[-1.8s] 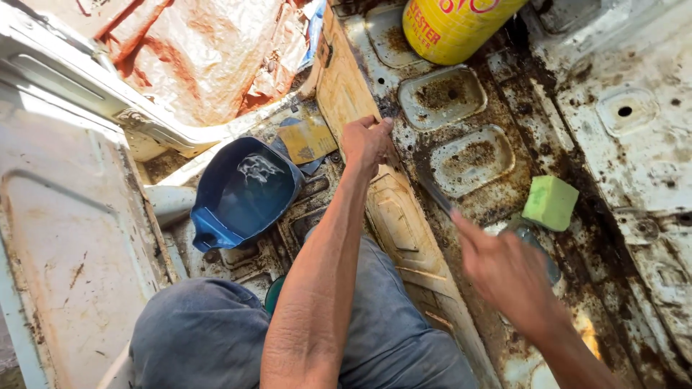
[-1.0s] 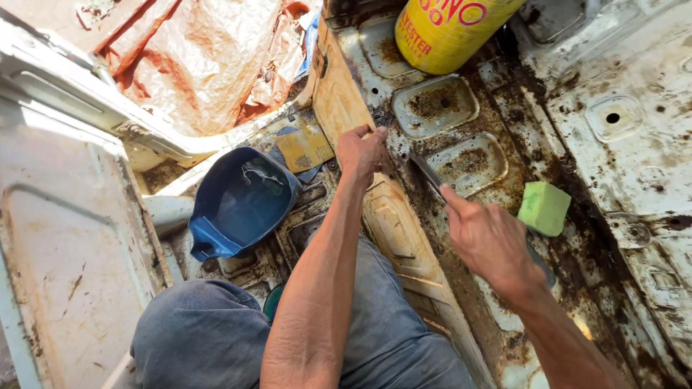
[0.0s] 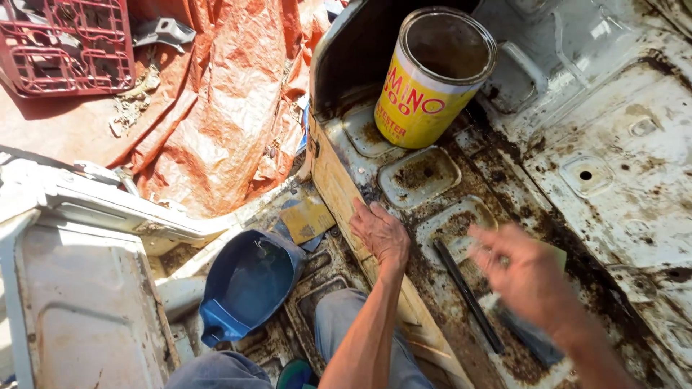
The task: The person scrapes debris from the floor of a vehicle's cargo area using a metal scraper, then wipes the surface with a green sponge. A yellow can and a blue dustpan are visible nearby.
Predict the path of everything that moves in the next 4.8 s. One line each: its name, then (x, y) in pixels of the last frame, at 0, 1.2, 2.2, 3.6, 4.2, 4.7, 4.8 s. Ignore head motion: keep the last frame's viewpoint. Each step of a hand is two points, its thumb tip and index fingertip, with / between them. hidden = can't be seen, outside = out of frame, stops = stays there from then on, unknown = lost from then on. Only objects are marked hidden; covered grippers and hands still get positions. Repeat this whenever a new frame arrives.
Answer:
square sandpaper sheet, dark with tan back: hidden hidden (458, 79) hidden (541, 345) (538, 324) (542, 313)
left hand: (375, 203)/(359, 198) (380, 203)/(359, 198) (379, 207)/(358, 203) (368, 205)/(351, 200) (367, 202)/(349, 198) (416, 244)/(417, 230) (466, 269)/(457, 257)
right hand: (478, 255)/(471, 232) (448, 66)/(442, 74) (468, 74)/(448, 52) (643, 360)/(642, 350) (586, 376)/(570, 366) (572, 359)/(566, 344) (574, 350)/(572, 339)

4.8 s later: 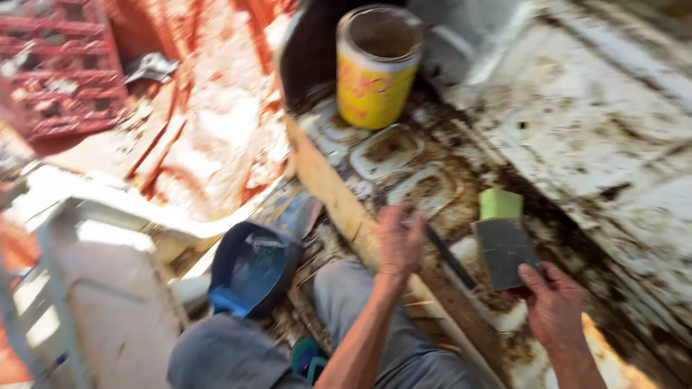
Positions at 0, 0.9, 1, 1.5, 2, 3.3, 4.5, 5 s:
dark metal scraper bar: (448, 255) (448, 255) (448, 255) (428, 241) (430, 244) (495, 245) (507, 268) (518, 287)
green sponge: (501, 205) (501, 205) (501, 205) (501, 205) (542, 240) (558, 271) (558, 271) (539, 243)
square sandpaper sheet, dark with tan back: (506, 253) (323, 224) hidden hidden hidden (332, 264) stops
folded gray-brown sandpaper: hidden (419, 207) (390, 203) (375, 188) (370, 177) (371, 169) (229, 268) (455, 209)
left hand: (421, 215)/(413, 207) (403, 216)/(404, 214) (402, 215)/(402, 216) (374, 183)/(372, 191) (376, 184)/(367, 164) (382, 182)/(366, 164) (197, 265)/(204, 269) (449, 226)/(447, 203)
right hand: (529, 272)/(527, 264) (329, 211)/(343, 192) (381, 195)/(383, 183) (434, 252)/(439, 236) (537, 248)/(549, 230) (499, 270)/(501, 259) (507, 303)/(510, 286) unknown

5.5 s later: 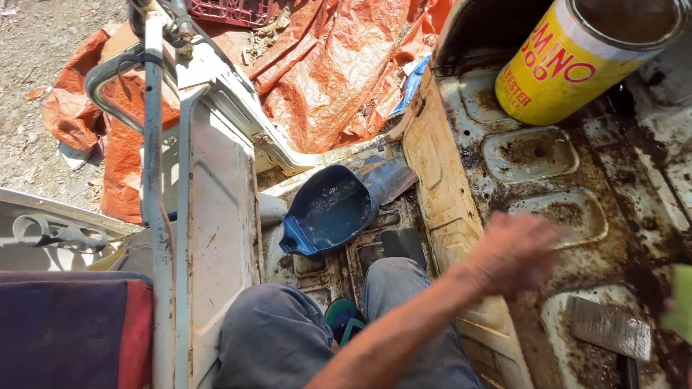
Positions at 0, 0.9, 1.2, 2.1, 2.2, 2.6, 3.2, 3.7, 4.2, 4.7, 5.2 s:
green sponge: (680, 303) (312, 202) (352, 199) (511, 187) (556, 159) (621, 198) (587, 227) (594, 223) (588, 230) (549, 229) (614, 184)
left hand: (533, 264)/(557, 236) (366, 230)/(348, 218) (356, 229)/(346, 234) (388, 193)/(377, 206) (389, 192)/(377, 206) (391, 201)/(374, 210) (384, 201)/(374, 211) (387, 200)/(376, 211) (385, 201)/(372, 211) (386, 203)/(372, 216) (486, 153)/(493, 133)
right hand: outside/(641, 288) (320, 207)/(312, 197) (332, 211)/(333, 212) (529, 193)/(517, 179) (555, 169)/(554, 149) (622, 206)/(622, 196) (588, 238)/(592, 225) (587, 232)/(592, 222) (587, 233)/(593, 219) (570, 239)/(563, 231) (600, 199)/(606, 189)

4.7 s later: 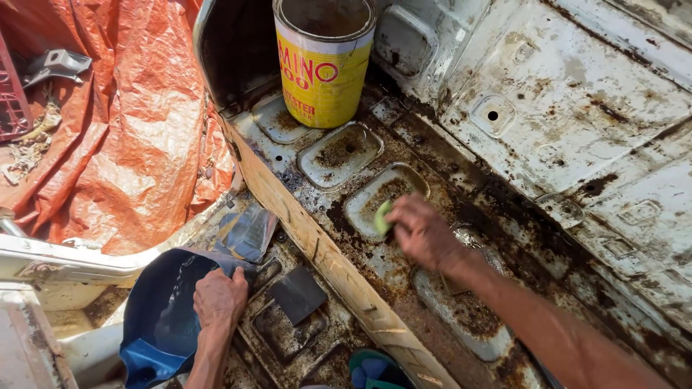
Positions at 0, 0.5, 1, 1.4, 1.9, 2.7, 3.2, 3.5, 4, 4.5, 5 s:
green sponge: (385, 217) (409, 156) (394, 132) (374, 122) (431, 136) hidden hidden (392, 104) (444, 156) (462, 188) (408, 174)
left hand: (238, 269)/(231, 290) (294, 178)/(291, 158) (304, 147)/(302, 136) (296, 140)/(288, 127) (311, 145)/(285, 131) (310, 152)/(281, 131) (309, 154)/(281, 131) (310, 154)/(282, 131) (309, 156)/(282, 132) (310, 155)/(284, 132) (304, 153)/(282, 131)
right hand: (403, 218)/(394, 215) (407, 173)/(406, 163) (388, 147)/(388, 139) (365, 133)/(365, 124) (431, 148)/(433, 145) (405, 113)/(396, 116) (389, 114)/(394, 109) (393, 106)/(402, 101) (437, 153)/(449, 150) (468, 177)/(465, 178) (407, 97)/(398, 99)

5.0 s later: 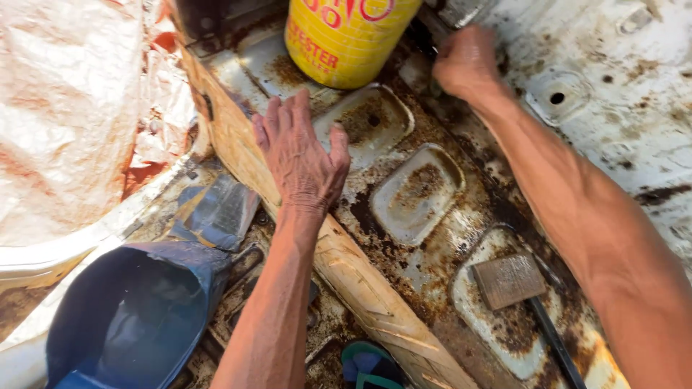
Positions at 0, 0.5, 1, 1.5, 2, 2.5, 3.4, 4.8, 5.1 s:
green sponge: (451, 161) (391, 140) (459, 124) (424, 133) (390, 142) (354, 151) (303, 215) (308, 240) (255, 186)
left hand: (337, 126)/(303, 90) (334, 115)/(303, 89) (344, 150)/(332, 115) (374, 166)/(347, 126) (358, 172)/(338, 140) (349, 151)/(342, 126) (301, 224)/(278, 202) (302, 237)/(306, 231) (251, 199)/(248, 186)
right hand: (453, 61)/(440, 61) (402, 142)/(390, 128) (471, 120)/(463, 100) (171, 334)/(180, 335) (168, 316)/(172, 316) (358, 166)/(350, 133) (299, 141)/(291, 127) (288, 152)/(304, 138) (289, 148)/(307, 137)

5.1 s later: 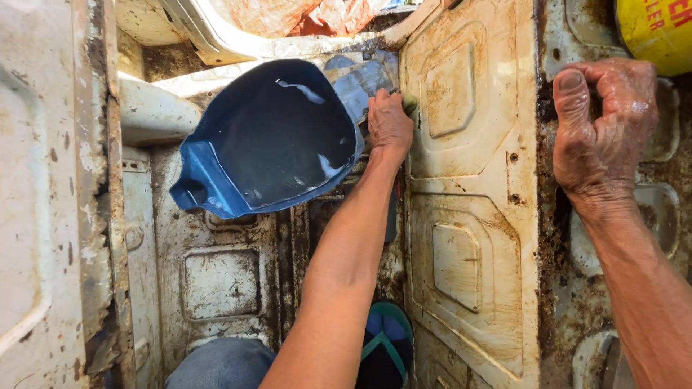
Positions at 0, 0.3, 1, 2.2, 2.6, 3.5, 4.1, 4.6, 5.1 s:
green sponge: (409, 104) (418, 189) (484, 171) (467, 10) outside (494, 52) (441, 39) (404, 54) (452, 26)
left hand: (396, 113)/(401, 99) (416, 188)/(427, 186) (470, 170)/(476, 161) (470, 13)/(479, 12) outside (492, 48)/(493, 42) (432, 41)/(436, 30) (407, 55)/(407, 47) (447, 34)/(449, 22)
right hand: (564, 72)/(567, 79) (564, 71)/(571, 81) (571, 71)/(572, 85) (563, 70)/(567, 72) (562, 75)/(565, 77) (562, 73)/(568, 75) (556, 82)/(565, 83) (556, 80)/(570, 78) (548, 79)/(568, 80)

